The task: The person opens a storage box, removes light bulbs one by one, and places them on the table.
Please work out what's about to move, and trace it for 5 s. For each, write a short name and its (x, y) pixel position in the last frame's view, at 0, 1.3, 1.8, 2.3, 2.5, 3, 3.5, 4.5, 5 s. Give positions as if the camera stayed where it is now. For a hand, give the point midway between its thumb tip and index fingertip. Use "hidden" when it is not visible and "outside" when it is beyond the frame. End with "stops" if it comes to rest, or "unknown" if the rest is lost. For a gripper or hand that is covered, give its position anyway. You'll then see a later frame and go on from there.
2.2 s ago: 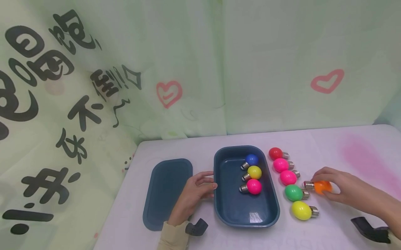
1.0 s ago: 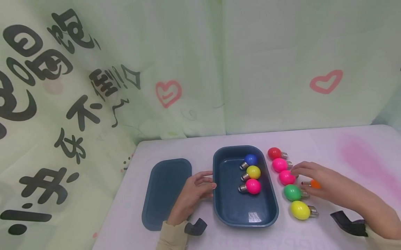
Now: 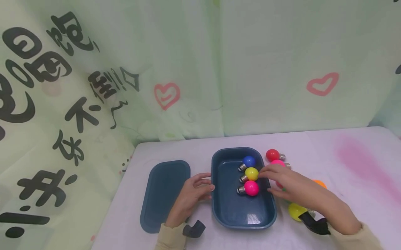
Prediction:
pink light bulb: (249, 188) (247, 191) (247, 189) (252, 183) (255, 182) (263, 177) (272, 174) (291, 169) (298, 168)
right hand: (267, 184) (251, 193) (252, 192) (257, 187) (260, 185) (269, 181) (277, 180) (294, 173) (300, 173)

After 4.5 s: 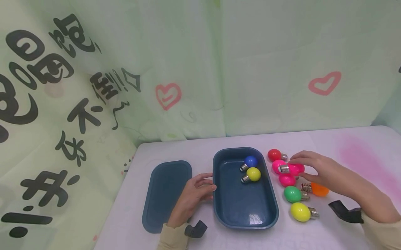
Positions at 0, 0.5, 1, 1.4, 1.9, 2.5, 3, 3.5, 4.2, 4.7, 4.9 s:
pink light bulb: (293, 169) (300, 168) (304, 168) (306, 169) stops
right hand: (296, 173) (302, 173) (306, 173) (307, 174) (307, 175) (304, 172) (288, 171) (272, 171) (258, 174) (255, 177) (254, 179)

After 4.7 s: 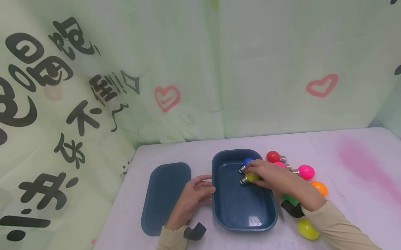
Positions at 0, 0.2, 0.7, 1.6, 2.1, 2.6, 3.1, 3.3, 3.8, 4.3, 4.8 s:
yellow light bulb: (250, 178) (249, 178) (249, 180) (255, 170) (265, 164) (280, 159) (291, 157) (294, 156) (296, 157) (298, 159) (298, 160)
right hand: (254, 179) (253, 180) (251, 182) (259, 173) (270, 167) (283, 164) (293, 163) (295, 162) stops

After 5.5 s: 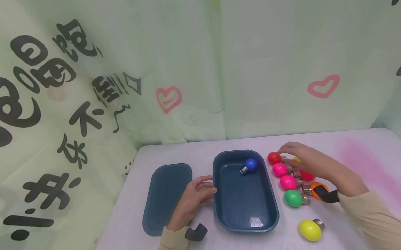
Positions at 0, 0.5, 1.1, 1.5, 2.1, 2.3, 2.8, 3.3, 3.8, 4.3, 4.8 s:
blue light bulb: (249, 165) (249, 165) (249, 166) (249, 167) (249, 169) (249, 170) (248, 171) (251, 168) (262, 168) (275, 172) (289, 176)
right hand: (284, 162) (268, 165) (258, 167) (254, 168) (253, 171) (253, 172) (252, 173) (256, 171) (265, 172) (279, 175) (292, 179)

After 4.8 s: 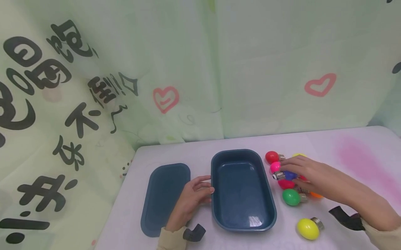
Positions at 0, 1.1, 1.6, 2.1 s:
blue light bulb: (286, 175) (318, 193) (323, 202) (324, 208)
right hand: (290, 178) (319, 199) (324, 208) (325, 213)

